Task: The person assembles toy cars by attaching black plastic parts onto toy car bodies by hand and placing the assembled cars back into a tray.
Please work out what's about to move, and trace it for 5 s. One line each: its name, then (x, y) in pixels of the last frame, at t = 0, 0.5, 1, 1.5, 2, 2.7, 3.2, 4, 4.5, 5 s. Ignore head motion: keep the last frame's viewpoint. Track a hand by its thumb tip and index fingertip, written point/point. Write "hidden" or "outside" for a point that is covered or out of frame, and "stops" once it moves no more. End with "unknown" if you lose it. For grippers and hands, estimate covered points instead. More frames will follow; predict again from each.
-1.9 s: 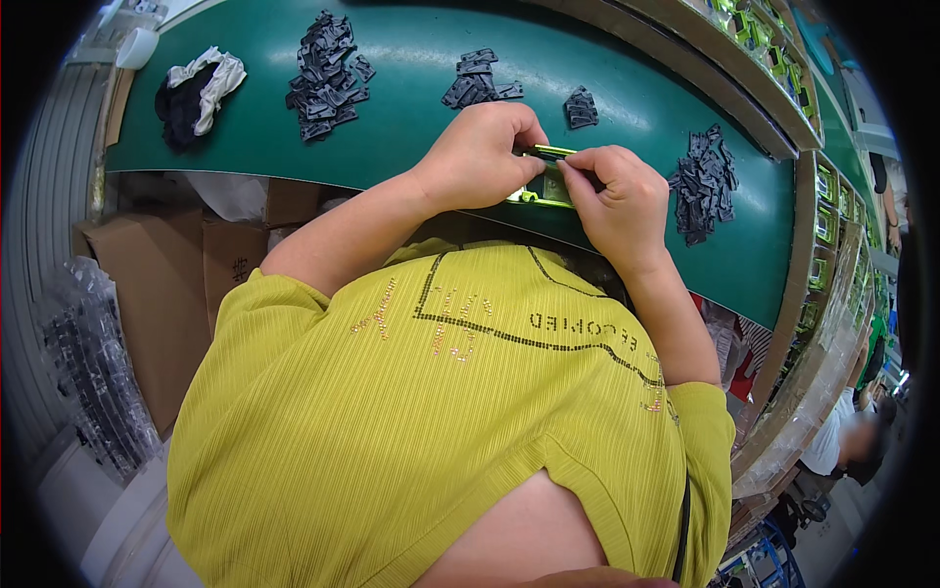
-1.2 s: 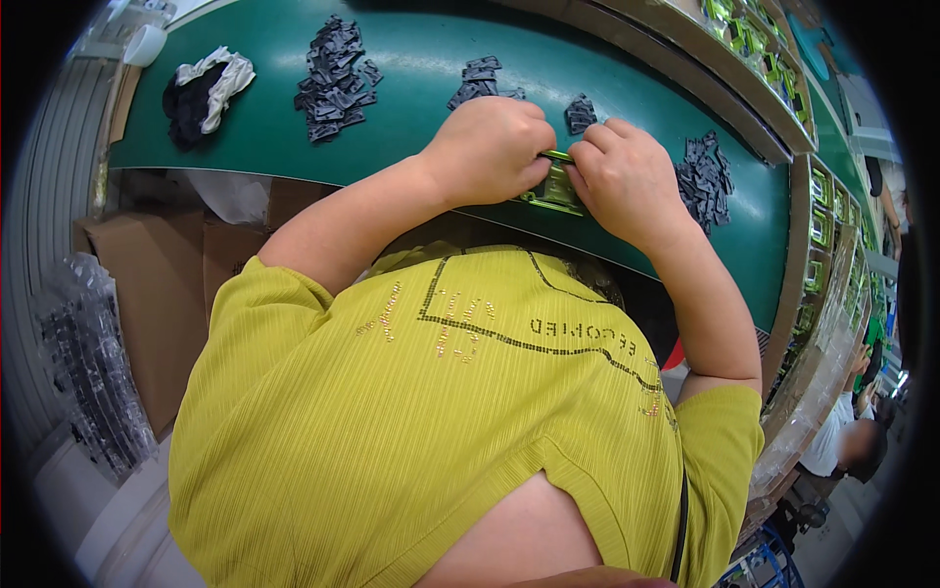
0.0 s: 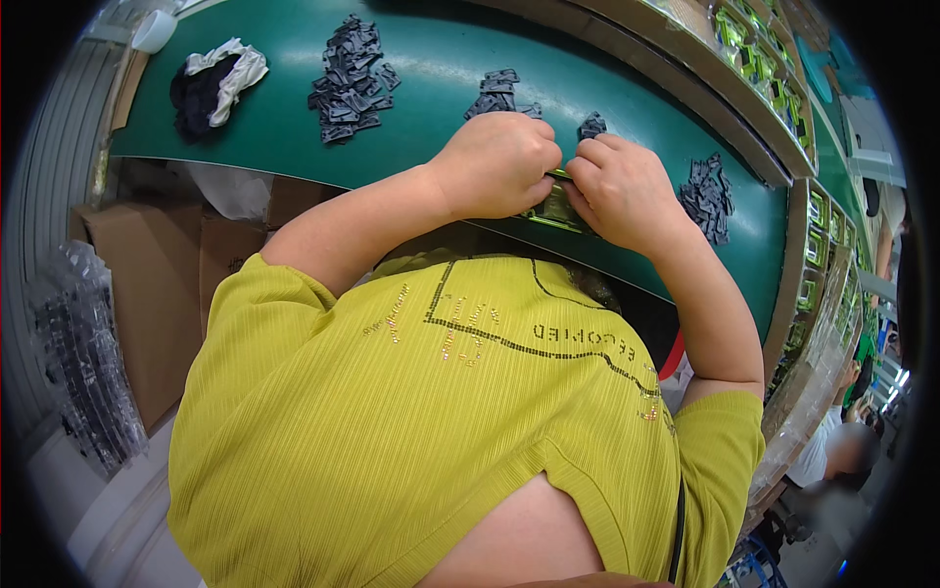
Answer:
lime green toy car body: (555, 204) (562, 198) (561, 207) (561, 178) (557, 184) (558, 179) (562, 176) (561, 176) (560, 182) (564, 173)
small black plastic part: hidden hidden (501, 80) (569, 175) (549, 191) (553, 197) (555, 194) (554, 196) hidden hidden
left hand: (545, 178)/(539, 169) (557, 219)/(550, 156) (547, 232)/(555, 171) (535, 195)/(563, 144) (539, 196)/(570, 154) (540, 202)/(542, 189) stops
right hand: (573, 185)/(586, 183) (562, 113)/(568, 108) (518, 86)/(522, 70) (588, 184)/(590, 173) (580, 206)/(570, 196) (579, 201)/(572, 196) (570, 208)/(579, 203) (576, 203)/(581, 200) (565, 213)/(567, 203) (583, 214)/(576, 202)

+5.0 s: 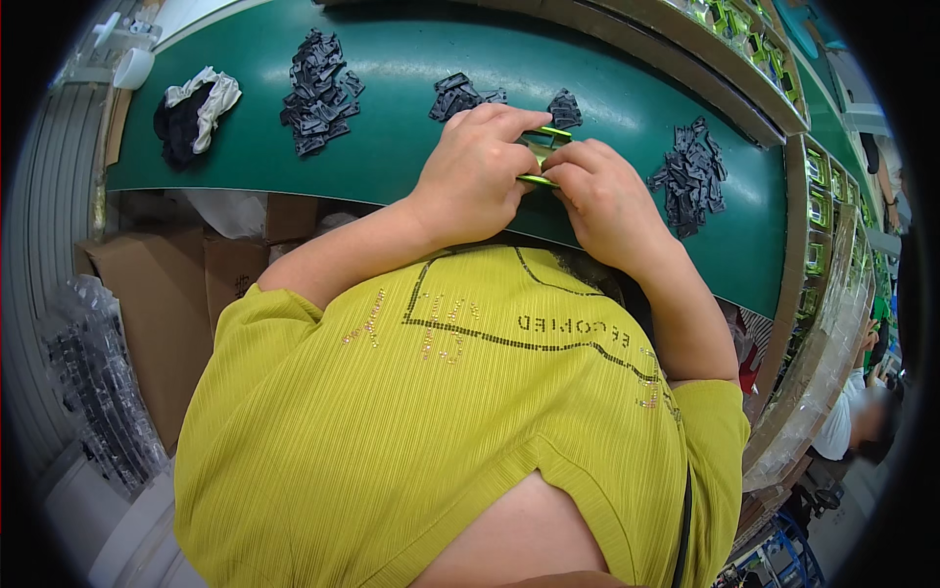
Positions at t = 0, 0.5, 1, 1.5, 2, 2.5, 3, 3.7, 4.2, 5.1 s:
lime green toy car body: (540, 156) (558, 159) (578, 195) (602, 136) (583, 158) (588, 169) (594, 173) (596, 67) (614, 88) (592, 59)
left hand: (524, 185)/(526, 178) (533, 175)/(544, 148) (576, 138)/(596, 119) (577, 65)/(594, 81) (571, 87)/(590, 97) (578, 96)/(594, 107) (585, 99)/(595, 112) (540, 16)/(551, 20) (577, 48)/(569, 68) (527, 14)/(544, 42)
right hand: (565, 195)/(555, 183) (584, 188)/(582, 168) (593, 154)/(590, 136) (624, 101)/(622, 87) (614, 124)/(615, 107) (616, 134)/(622, 125) (608, 127)/(607, 121) (595, 112)/(569, 102) (601, 116)/(583, 113) (591, 120)/(602, 105)

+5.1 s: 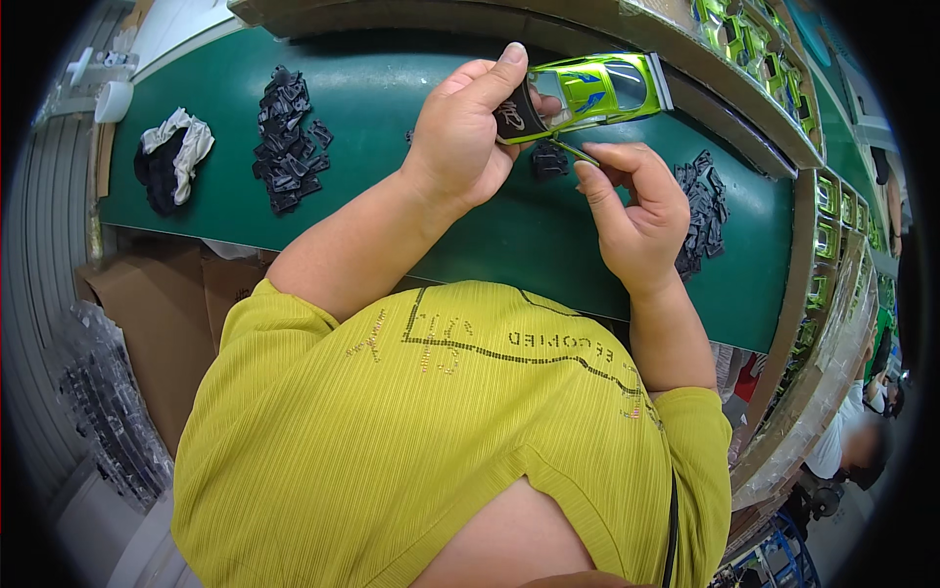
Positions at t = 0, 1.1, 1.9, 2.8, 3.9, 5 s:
lime green toy car body: (580, 97) (564, 138) (699, 3) hidden hidden hidden
lime green toy car body: hidden outside outside outside (566, 205) (506, 244)
left hand: (504, 45)/(524, 78) (548, 84)/(536, 108) (509, 46)/(498, 26) (504, 30)/(507, 35) (542, 150)/(525, 68) (481, 217)/(479, 197)
right hand: (577, 169)/(590, 151) (575, 165)/(604, 105) (752, 75)/(770, 46) outside (590, 179)/(572, 164) (571, 188)/(583, 158)

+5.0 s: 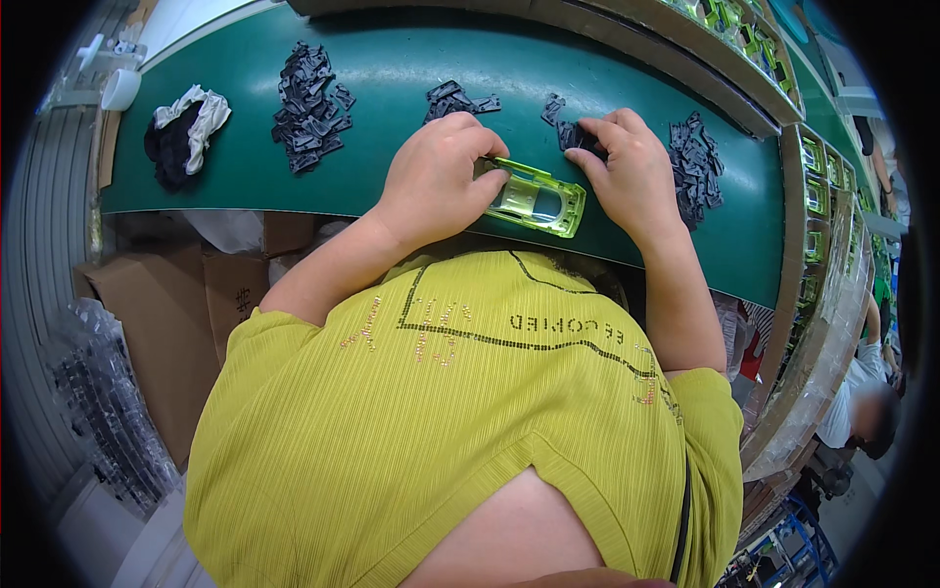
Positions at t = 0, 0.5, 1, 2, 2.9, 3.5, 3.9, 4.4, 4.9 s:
lime green toy car body: (523, 197) (527, 198) (552, 209) (526, 195) (525, 194) (537, 204) (538, 191) (536, 191) (531, 179)
small black plastic part: (582, 140) (592, 138) (582, 132) (540, 179) (542, 170) hidden hidden hidden hidden
small black plastic part: hidden hidden hidden hidden hidden hidden hidden (446, 97) (558, 150)
left hand: (498, 174)/(495, 156) (510, 171)/(507, 159) (533, 174)/(533, 168) (516, 173)/(519, 165) (524, 175)/(522, 166) (526, 179)/(518, 172) (526, 220)/(522, 154) (528, 221)/(526, 157) (514, 199)/(524, 141)
right hand: (578, 149)/(587, 122) (592, 142)/(597, 128) (578, 141)/(585, 119) (564, 189)/(564, 180) (561, 172)/(567, 164) (562, 181)/(571, 179) (521, 129)/(531, 125) (451, 92)/(460, 72) (576, 152)/(578, 143)

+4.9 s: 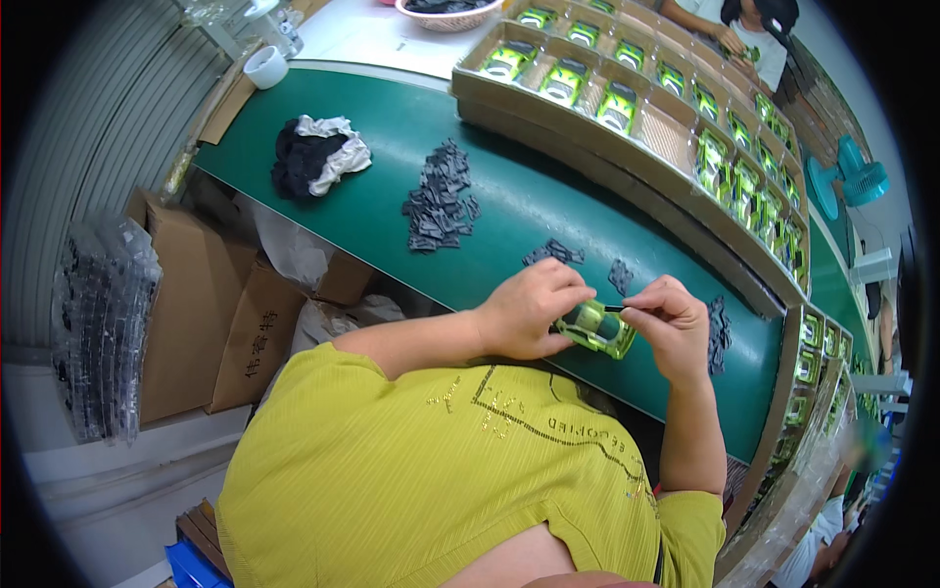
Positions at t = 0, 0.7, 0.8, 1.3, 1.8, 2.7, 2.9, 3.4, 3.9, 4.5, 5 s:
lime green toy car body: (587, 325) (586, 316) (585, 317) (584, 316) (584, 315) (587, 314) (587, 316) (591, 313) (621, 332) (631, 320) (626, 329)
small black plastic part: (614, 309) (579, 322) (579, 323) (579, 321) (576, 322) hidden hidden hidden hidden hidden hidden
left hand: (568, 336)/(591, 295) (567, 328)/(599, 293) (568, 328)/(600, 292) (570, 327)/(597, 293) (569, 327)/(595, 293) (567, 333)/(570, 326) (566, 332)/(570, 325) (572, 333)/(579, 324) (633, 312)/(656, 281) (641, 259)/(653, 272) (633, 262)/(643, 277)
right hand: (626, 313)/(630, 307) (595, 335)/(594, 330) (597, 336)/(595, 329) (595, 334)/(593, 327) (600, 333)/(592, 325) (590, 343)/(596, 334) (583, 342)/(591, 336) (602, 344)/(598, 334) (638, 323)/(645, 304) (651, 291)/(652, 279) (648, 297)/(650, 292)

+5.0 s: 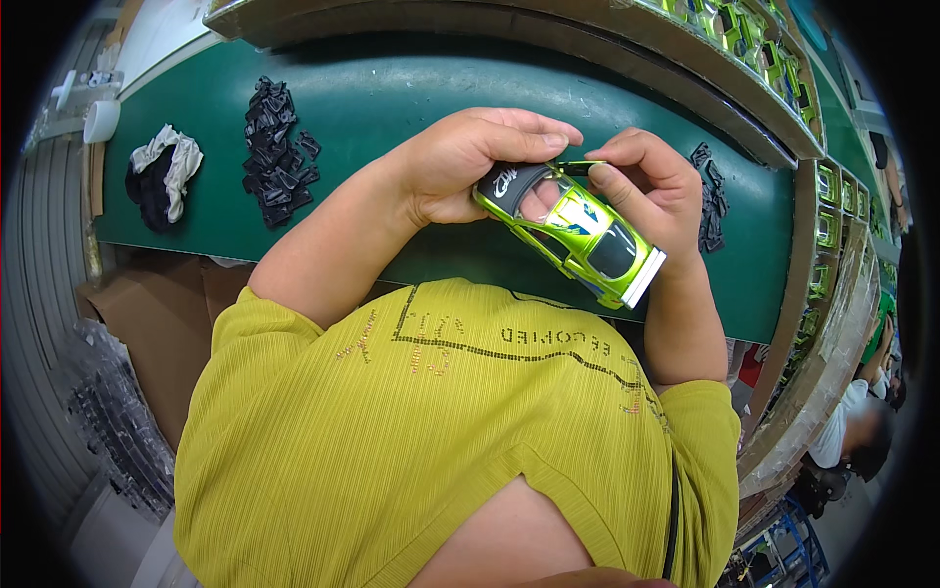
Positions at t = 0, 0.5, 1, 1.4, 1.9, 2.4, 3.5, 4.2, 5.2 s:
lime green toy car body: (567, 228) (578, 221) (560, 120) (560, 106) (584, 130) (567, 117) (574, 127) (564, 122) (556, 141)
left hand: (550, 132)/(580, 143) (563, 139)/(584, 147) (522, 70)/(520, 58) (508, 58)/(501, 33) (531, 78)/(531, 47) (510, 60)/(512, 55) (517, 79)/(510, 53) (505, 64)/(520, 64) (520, 74)/(528, 71)
right hand: (590, 174)/(592, 166) (582, 172)/(576, 157) (564, 179)/(565, 152) (553, 195)/(551, 167) (567, 168)/(542, 178) (562, 186)/(578, 184) (572, 173)/(573, 204) (562, 189)/(582, 165) (586, 168)/(631, 110)

